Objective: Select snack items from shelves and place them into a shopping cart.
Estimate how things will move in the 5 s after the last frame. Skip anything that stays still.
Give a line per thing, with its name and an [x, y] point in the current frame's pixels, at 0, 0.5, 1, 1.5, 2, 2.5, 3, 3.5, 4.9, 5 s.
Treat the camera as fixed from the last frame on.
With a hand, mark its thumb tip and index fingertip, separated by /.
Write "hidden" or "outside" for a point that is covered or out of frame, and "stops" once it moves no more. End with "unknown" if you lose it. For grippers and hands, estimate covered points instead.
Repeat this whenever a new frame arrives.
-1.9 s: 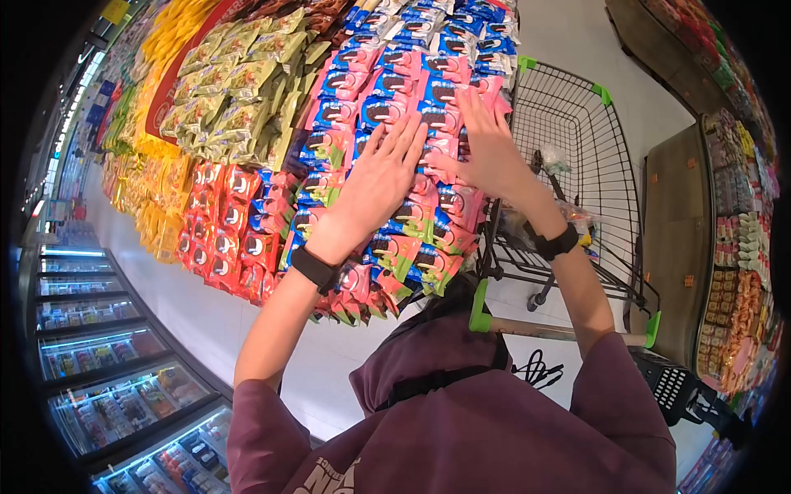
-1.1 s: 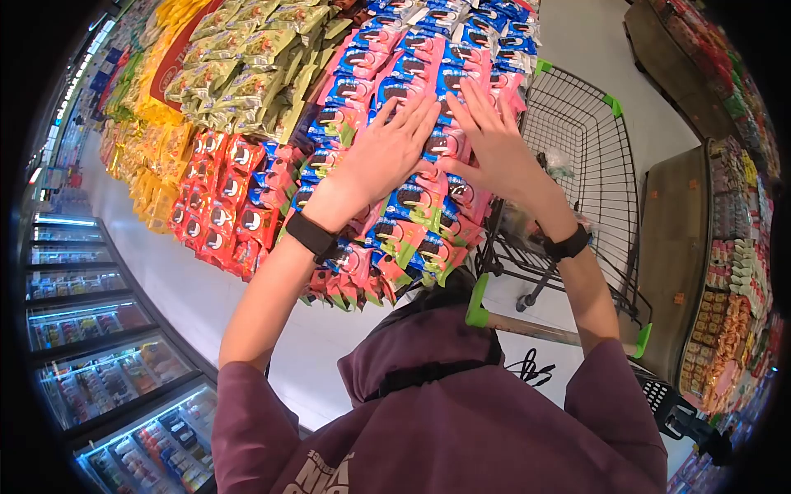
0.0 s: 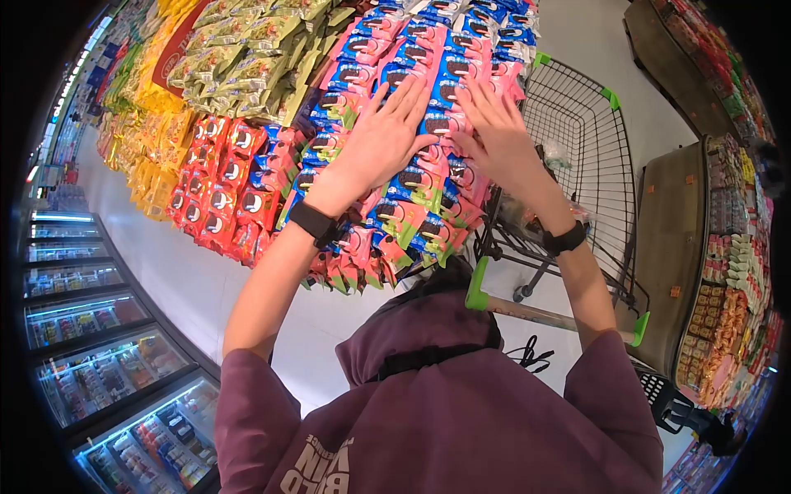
left hand: [432, 131]/[429, 88] [411, 126]/[405, 114] [419, 131]/[408, 117] [409, 129]/[396, 110] [409, 138]/[397, 123] [414, 138]/[415, 136] [412, 123]/[402, 126] [418, 109]/[408, 115] [465, 143]/[447, 83] [466, 169]/[455, 108]
right hand: [457, 129]/[467, 91] [474, 127]/[479, 129] [474, 131]/[473, 133] [474, 134]/[478, 132] [467, 147]/[476, 125] [467, 151]/[477, 132] [476, 134]/[478, 129] [477, 124]/[477, 127] [451, 95]/[462, 56] [461, 121]/[469, 73]

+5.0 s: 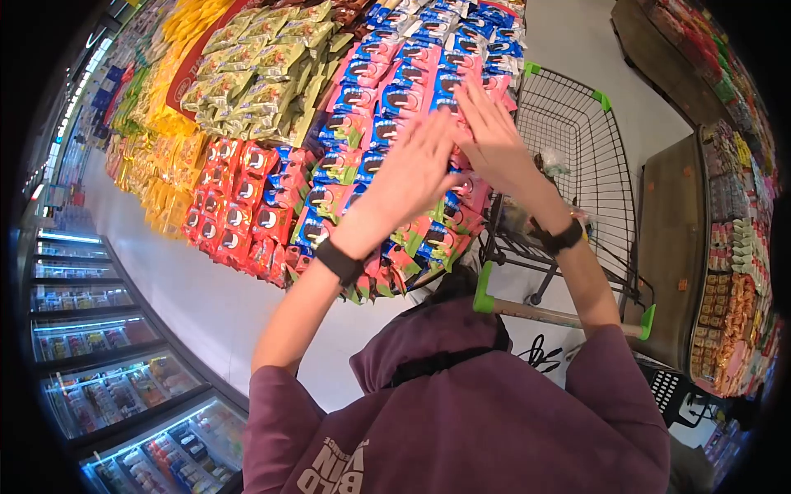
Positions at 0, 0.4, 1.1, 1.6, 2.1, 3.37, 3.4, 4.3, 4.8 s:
clear plastic bag of snacks: [517, 219] [517, 219] [517, 219] [546, 217] [534, 219] [525, 214] stops
left hand: [464, 177]/[450, 123] [498, 334]/[482, 315] [550, 319]/[551, 298] [602, 281]/[586, 278] [582, 247]/[571, 246] [522, 218]/[514, 219] [522, 218]/[514, 219] [521, 227]/[514, 226] [517, 229]/[512, 229]
right hand: [455, 134]/[460, 90] [488, 288]/[481, 267] [557, 331]/[557, 304] [599, 225]/[598, 225] [572, 237]/[572, 239] [539, 211]/[537, 211] [539, 210]/[537, 210] [537, 213]/[534, 210] [533, 212]/[529, 211]

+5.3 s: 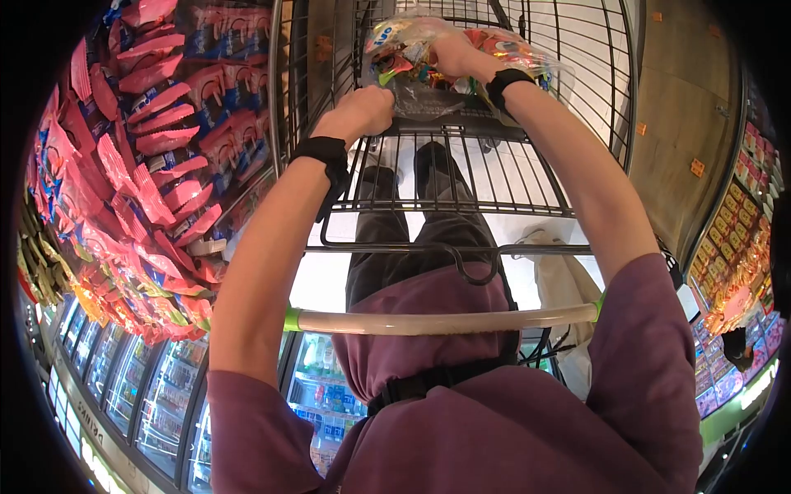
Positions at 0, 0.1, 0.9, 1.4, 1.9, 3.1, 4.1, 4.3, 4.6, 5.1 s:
yellow-green cookie packet: hidden [424, 67] [423, 75] [410, 92] [335, 235] [169, 439] [145, 408] [140, 399] [147, 398] [150, 401]
left hand: [388, 115]/[382, 110] [390, 117]/[384, 111] [394, 109]/[381, 108] [371, 66]/[399, 73] [334, 281]/[301, 235] [207, 445]/[190, 466] [147, 406]/[147, 405] [140, 399]/[143, 399] stops
right hand: [436, 64]/[435, 59] [431, 75]/[433, 69] [426, 66]/[433, 69] [439, 77]/[432, 85] [363, 264]/[344, 207] [215, 439]/[184, 458] [141, 411]/[124, 402] [145, 410]/[143, 395] [147, 401]/[152, 389] [139, 402]/[150, 388]

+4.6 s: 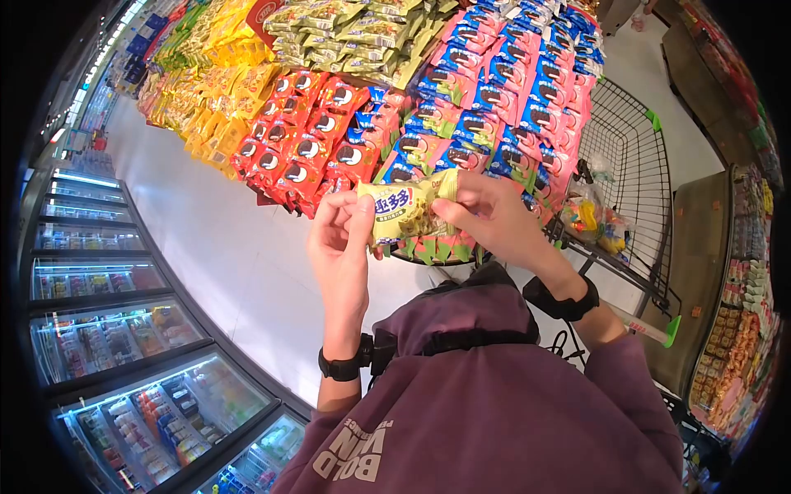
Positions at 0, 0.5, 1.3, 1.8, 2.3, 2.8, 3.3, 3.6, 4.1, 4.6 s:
yellow-green cookie packet: [407, 209] [415, 212] [412, 200] [419, 217] [414, 228] [421, 210] [437, 231] [417, 219] stops
left hand: [367, 202]/[363, 201] [371, 210]/[362, 206] [380, 208]/[396, 208] [384, 223]/[409, 209] [374, 223]/[400, 218] [402, 233]/[384, 215] [417, 250]/[409, 228] [392, 236]/[384, 230] [385, 225]/[377, 216] [380, 215]/[380, 216]
right hand: [438, 202]/[440, 210] [457, 183]/[462, 201] [453, 186]/[436, 211] [456, 182]/[431, 200] [452, 192]/[444, 217] [442, 219]/[438, 200] [449, 240]/[440, 214] [430, 242]/[426, 203] [447, 208]/[446, 213] [458, 199]/[465, 178]

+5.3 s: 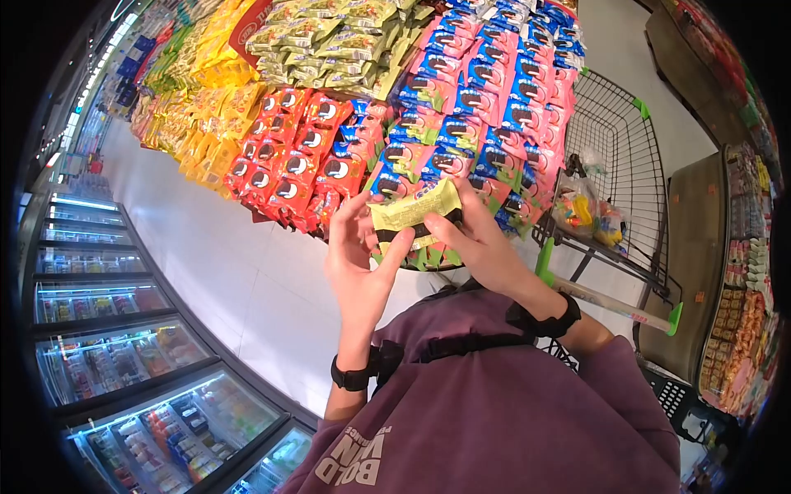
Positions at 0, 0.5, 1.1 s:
yellow-green cookie packet: [415, 215] [405, 221] [394, 230]
left hand: [408, 232]/[377, 197] [396, 238]/[373, 217] [409, 247]/[382, 215]
right hand: [428, 217]/[428, 192] [414, 241]/[416, 198] [413, 226]/[413, 199]

